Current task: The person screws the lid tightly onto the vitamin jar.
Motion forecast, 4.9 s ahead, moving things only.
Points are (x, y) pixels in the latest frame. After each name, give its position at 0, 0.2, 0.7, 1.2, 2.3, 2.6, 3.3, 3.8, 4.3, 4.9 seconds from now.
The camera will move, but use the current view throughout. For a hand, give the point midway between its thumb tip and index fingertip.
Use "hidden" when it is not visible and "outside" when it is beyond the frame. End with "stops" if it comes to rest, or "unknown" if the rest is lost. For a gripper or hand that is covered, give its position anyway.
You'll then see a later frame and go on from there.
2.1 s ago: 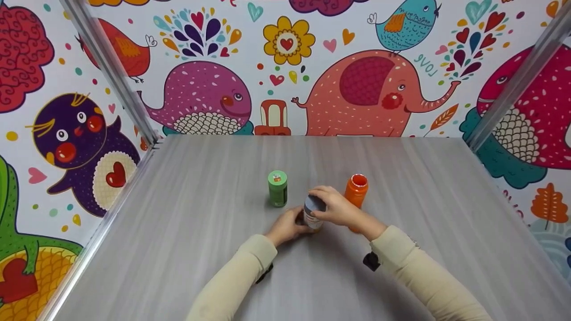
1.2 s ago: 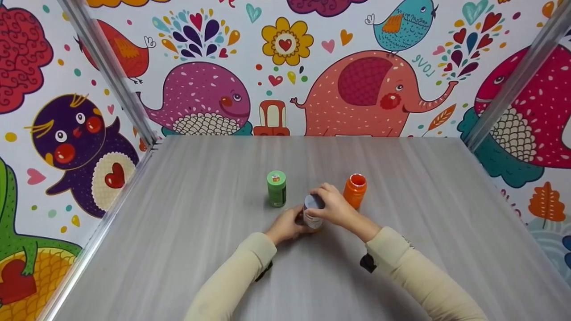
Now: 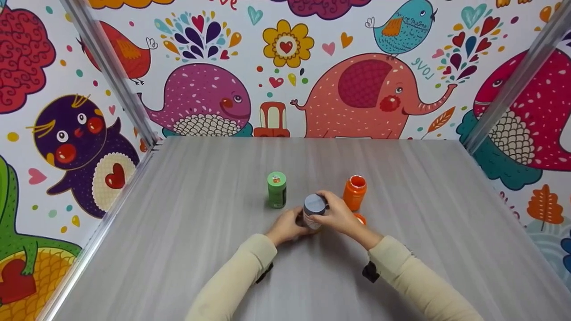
vitamin jar with gray lid: (313, 212) (311, 207) (312, 195) (313, 192) stops
orange vitamin jar: (354, 193) (354, 193) (354, 193) (354, 193) (355, 193) (354, 193) (349, 195) (332, 208) (317, 213) (314, 214)
left hand: (312, 223) (307, 218) (301, 220) (295, 220) (288, 219) (287, 219) (287, 221) stops
right hand: (312, 209) (312, 204) (313, 189) (314, 186) (357, 191) (357, 192) (349, 196) (331, 208) (316, 213) (314, 214)

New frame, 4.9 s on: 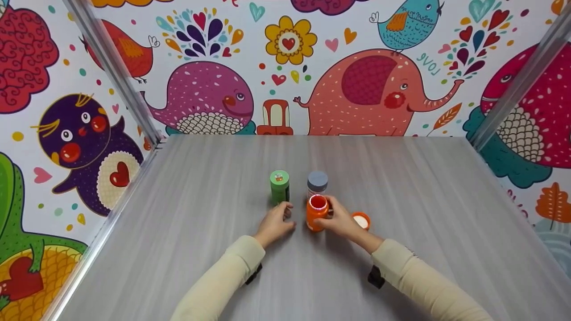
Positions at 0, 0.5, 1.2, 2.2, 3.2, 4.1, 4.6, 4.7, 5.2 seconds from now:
orange jar lid: (360, 221) (360, 221) (360, 221) (359, 221) (351, 211) (337, 201) (328, 200) (325, 199) (318, 203)
left hand: (294, 220) (299, 221) (314, 220) stops
right hand: (317, 212) (338, 214) (359, 225) (360, 226) (350, 215) (335, 205) (325, 203) (322, 204) (313, 209)

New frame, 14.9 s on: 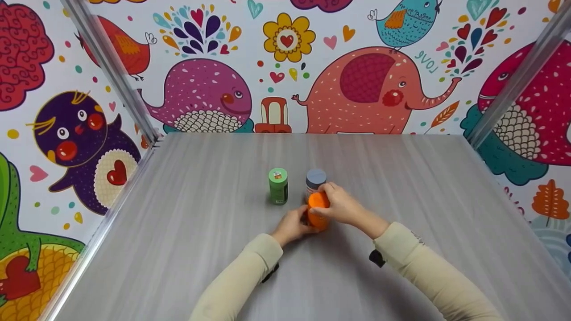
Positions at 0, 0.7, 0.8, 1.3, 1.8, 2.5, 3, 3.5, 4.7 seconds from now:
orange vitamin jar: (318, 215) (318, 216) (317, 216) (317, 215) (317, 216) (318, 216) (318, 215) (318, 215) (327, 208)
orange jar lid: (319, 201) (319, 201) (318, 201) (319, 201) (319, 201) (319, 200) (319, 200) (319, 201) (331, 193)
right hand: (314, 205) (319, 206) (319, 205) (315, 206) (316, 207) (321, 204) (319, 205) (317, 207) (331, 199)

